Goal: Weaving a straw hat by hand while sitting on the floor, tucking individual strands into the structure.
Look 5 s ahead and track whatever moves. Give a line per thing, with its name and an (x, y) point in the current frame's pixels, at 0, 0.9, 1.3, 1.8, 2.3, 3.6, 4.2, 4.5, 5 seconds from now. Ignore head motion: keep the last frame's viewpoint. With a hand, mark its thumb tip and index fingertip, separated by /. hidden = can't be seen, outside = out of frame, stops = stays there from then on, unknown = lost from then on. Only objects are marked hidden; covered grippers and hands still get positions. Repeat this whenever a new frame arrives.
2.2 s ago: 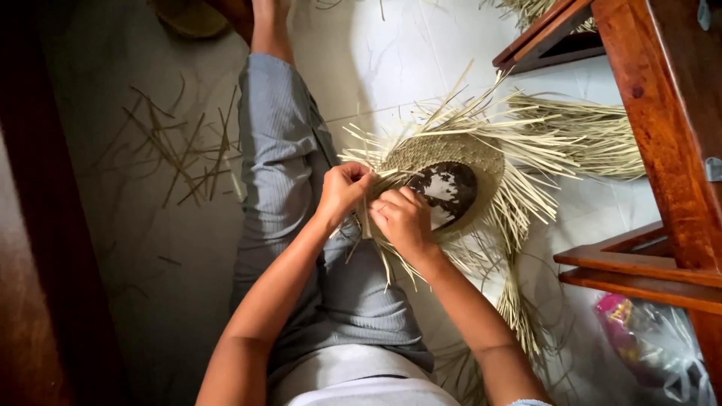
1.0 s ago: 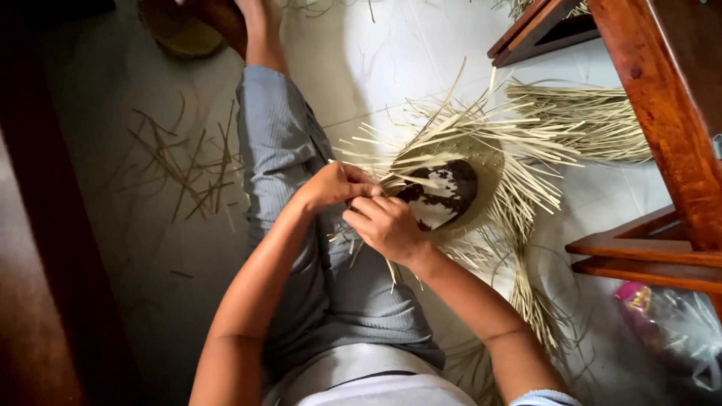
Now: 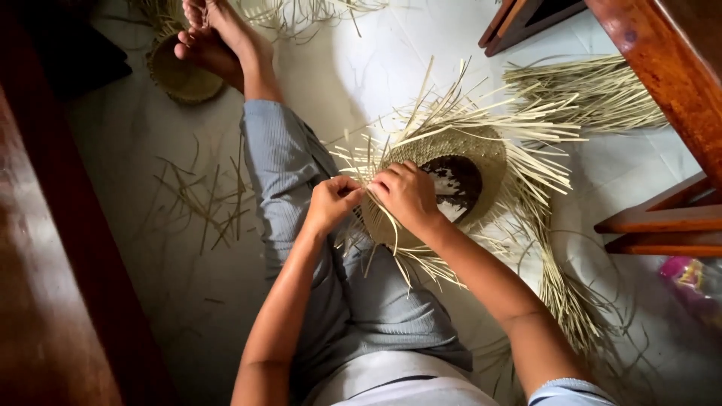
partly woven straw hat with dark center: (438, 186) (439, 195) (438, 197) (431, 199) (435, 168) (426, 175) (420, 185) (418, 181) (413, 184)
left hand: (361, 196)/(360, 194) (361, 196)/(364, 193) (361, 197)/(363, 194) (359, 194)/(360, 192) (361, 187)/(358, 183) (361, 183)/(359, 178) (341, 187)/(349, 188) stops
right hand: (375, 181)/(377, 183) (368, 189)/(368, 190) (372, 179)/(371, 178) (368, 184)/(370, 185) (373, 185)/(371, 179) (369, 179)/(364, 171) (361, 199)/(350, 190) (357, 190)/(367, 187) (357, 179)/(360, 181)

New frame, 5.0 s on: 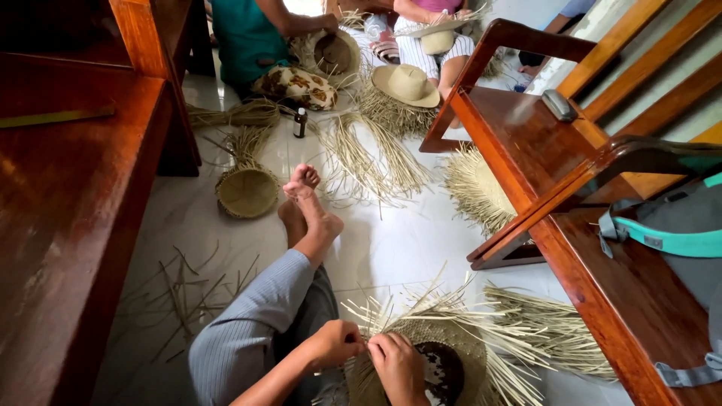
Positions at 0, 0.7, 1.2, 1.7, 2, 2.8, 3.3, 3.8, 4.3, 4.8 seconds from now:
left hand: (358, 351)/(355, 351) (356, 341)/(359, 339) (355, 342)/(354, 341) (357, 342)/(360, 339) (354, 339)/(356, 338) (356, 337)/(357, 339) (357, 341)/(359, 339) (362, 339)/(361, 340) (366, 339)/(370, 342) (365, 341)/(363, 336)
right hand: (374, 345)/(376, 348) (368, 335)/(367, 332) (365, 337)/(365, 327) (368, 342)/(366, 335) (367, 353)/(364, 347) (369, 345)/(367, 343) (371, 324)/(378, 326) (378, 350)/(373, 348) (372, 343)/(371, 335) (377, 340)/(373, 338)

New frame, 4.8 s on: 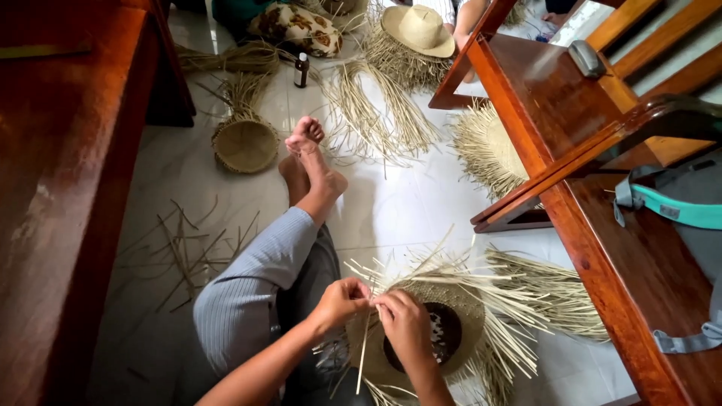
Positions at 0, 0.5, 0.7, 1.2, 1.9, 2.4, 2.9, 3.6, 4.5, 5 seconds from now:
right hand: (381, 305)/(377, 303) (371, 318)/(366, 305) (366, 315)/(378, 322) (382, 306)/(385, 303) (373, 300)/(372, 293) (373, 301)/(372, 294) (374, 304)/(370, 296) (373, 306)/(372, 304) (386, 309)/(385, 312) (385, 310)/(385, 304)

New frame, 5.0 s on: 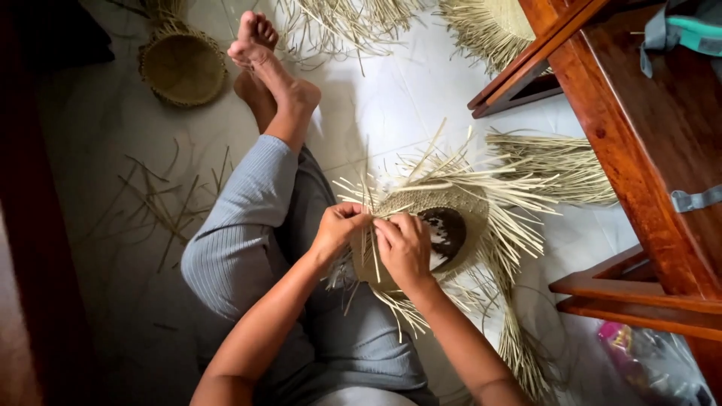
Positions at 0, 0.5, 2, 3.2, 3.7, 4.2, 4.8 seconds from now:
right hand: (377, 228)/(376, 223) (375, 222)/(370, 216) (400, 213)/(404, 206) (373, 222)/(374, 224) (371, 212)/(380, 204) (377, 233)/(376, 241) (376, 214)/(370, 209)

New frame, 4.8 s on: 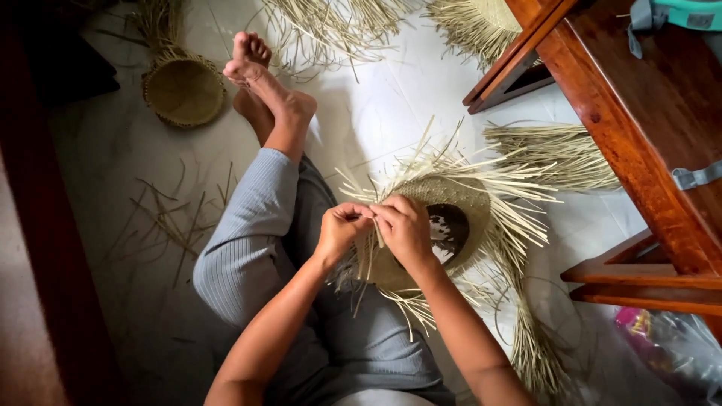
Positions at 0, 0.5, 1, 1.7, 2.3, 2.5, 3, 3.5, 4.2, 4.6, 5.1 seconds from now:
left hand: (374, 221)/(371, 216) (370, 224)/(365, 223) (365, 221)/(365, 218) (364, 217)/(363, 216) (364, 216)/(365, 218) (363, 221)/(365, 218) (366, 220)/(366, 218) (367, 219)/(367, 216) (374, 217)/(373, 211) (371, 215)/(364, 215) (362, 211)/(362, 209)
right hand: (378, 213)/(371, 209) (357, 245)/(351, 245) (371, 231)/(381, 230) (434, 199)/(440, 195) (377, 223)/(371, 223) (374, 209)/(373, 208) (379, 213)/(376, 215) (382, 220)/(382, 225) (378, 214)/(374, 208) (359, 235)/(352, 235) (371, 218)/(379, 214)

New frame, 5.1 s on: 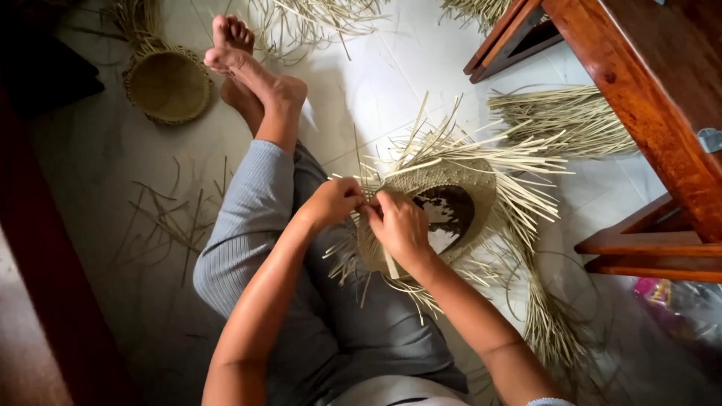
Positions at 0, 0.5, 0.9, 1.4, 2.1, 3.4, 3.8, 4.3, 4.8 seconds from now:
left hand: (360, 203)/(359, 201) (362, 205)/(362, 202) (359, 203)/(359, 202) (360, 206)/(361, 203) (365, 207)/(364, 205) (374, 209)/(370, 205) (369, 198)/(367, 205) (360, 202)/(360, 202) (361, 201)/(358, 200)
right hand: (368, 210)/(376, 205) (383, 198)/(386, 197) (375, 210)/(372, 196) (374, 211)/(366, 211) (380, 203)/(371, 203) (378, 202)/(374, 196) (373, 211)/(366, 210) (365, 222)/(373, 220) (393, 191)/(401, 186)

